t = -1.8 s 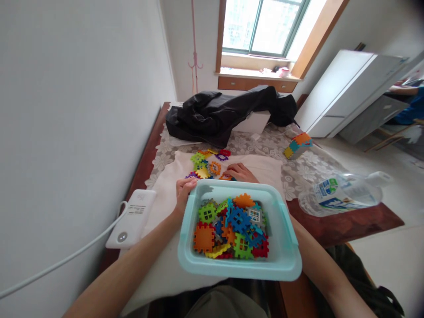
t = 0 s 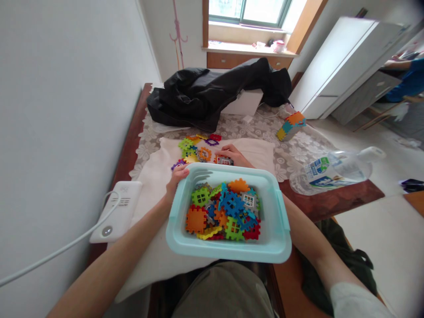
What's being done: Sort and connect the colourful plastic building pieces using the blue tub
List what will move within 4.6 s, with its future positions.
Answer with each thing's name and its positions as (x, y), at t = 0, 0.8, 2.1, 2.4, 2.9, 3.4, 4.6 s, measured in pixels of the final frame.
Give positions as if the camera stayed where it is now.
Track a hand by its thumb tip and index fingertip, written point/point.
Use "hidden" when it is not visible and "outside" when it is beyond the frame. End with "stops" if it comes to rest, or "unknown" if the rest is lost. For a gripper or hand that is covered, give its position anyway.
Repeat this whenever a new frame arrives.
handful of red, orange and grey pieces: (224, 160) (230, 186) hidden hidden hidden hidden hidden
handful of red, purple and yellow pieces: (210, 139) (210, 139) (206, 141) (199, 139) (198, 139) (198, 138) (212, 189)
right hand: (218, 170)/(214, 156) (255, 158)/(235, 158) (206, 147)/(205, 137) (204, 147)/(196, 138) (201, 143)/(194, 136) (202, 140)/(195, 136) (214, 192)/(193, 179)

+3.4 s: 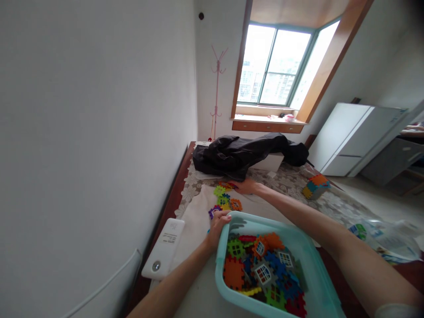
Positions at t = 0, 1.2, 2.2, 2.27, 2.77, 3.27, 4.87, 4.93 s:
light blue plastic tub: (273, 267) (273, 269) (275, 270) (275, 270) (275, 274) hidden (273, 278) (273, 278)
handful of red, purple and yellow pieces: (232, 185) (264, 235) hidden hidden hidden hidden hidden hidden
handful of green, yellow and orange pieces: (225, 198) (225, 198) (225, 194) (226, 194) (226, 198) (229, 201) (248, 203) (247, 220)
right hand: (235, 188)/(229, 183) (263, 237)/(245, 223) (222, 193)/(218, 183) (223, 193)/(217, 183) (226, 203)/(218, 193) (229, 202)/(221, 195) (250, 218)/(237, 206) (252, 229)/(234, 213)

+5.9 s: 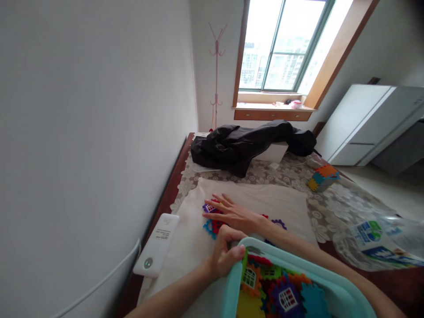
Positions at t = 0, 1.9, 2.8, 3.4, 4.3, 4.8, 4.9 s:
light blue plastic tub: (291, 290) (274, 283) (274, 294) (272, 297) (272, 300) (274, 305) (276, 306)
stack of green, red and purple pieces: hidden hidden (264, 210) (289, 238) (297, 239) (290, 227) (282, 208)
left hand: (242, 247)/(244, 245) (229, 217)/(226, 216) (233, 226)/(235, 226) (233, 226)/(233, 226) (233, 224)/(232, 224) (236, 235)/(235, 232) (233, 240)/(236, 234)
right hand: (219, 231)/(204, 217) (327, 200)/(300, 198) (261, 211)/(258, 202) (288, 221)/(283, 219) (294, 234)/(289, 229) (281, 221)/(280, 217) (272, 205)/(273, 203)

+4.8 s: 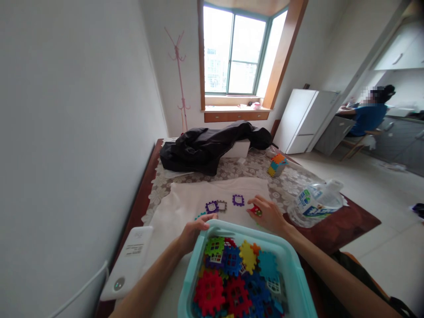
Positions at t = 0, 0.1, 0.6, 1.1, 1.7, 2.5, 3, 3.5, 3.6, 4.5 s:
stack of green, red and purple pieces: (256, 211) (248, 196) (233, 195) (237, 196) (234, 194) (242, 199) (242, 199) (235, 198) (236, 198) (246, 201)
left hand: (208, 229)/(208, 226) (206, 234)/(209, 228) (196, 252)/(231, 239) (198, 251)/(230, 241) (198, 250)/(230, 240) (199, 250)/(231, 238) (199, 249)/(229, 239) (198, 249)/(229, 238) stops
right hand: (249, 208)/(248, 205) (241, 196)/(242, 194) (230, 200)/(230, 190) (242, 201)/(241, 193) (230, 198)/(228, 187) (247, 206)/(237, 193) (248, 205)/(243, 196) (233, 204)/(235, 199) (235, 203)/(237, 198) (251, 207)/(249, 201)

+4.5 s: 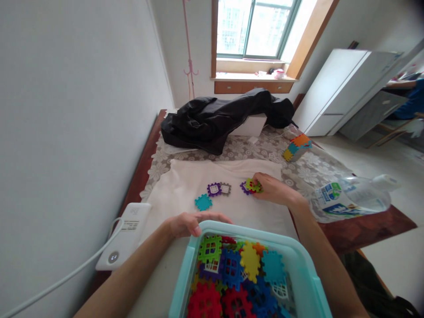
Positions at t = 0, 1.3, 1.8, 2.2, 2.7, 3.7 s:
light blue plastic tub: (246, 278) (247, 284) (248, 279) (248, 281) (248, 283) (244, 263)
stack of green, red and purple pieces: (252, 186) (227, 182) (223, 188) (202, 201) (213, 185) (213, 260)
lime green building piece: hidden hidden hidden hidden (226, 200) (229, 185)
left hand: (193, 239)/(232, 228) (196, 238)/(232, 229) (195, 238)/(233, 226) (196, 236)/(229, 230) (199, 233)/(226, 231) (198, 209)/(221, 203)
right hand: (256, 194)/(256, 187) (225, 190)/(229, 182) (224, 196)/(224, 187) (207, 209)/(202, 199) (212, 198)/(218, 182) (229, 192)/(227, 183)

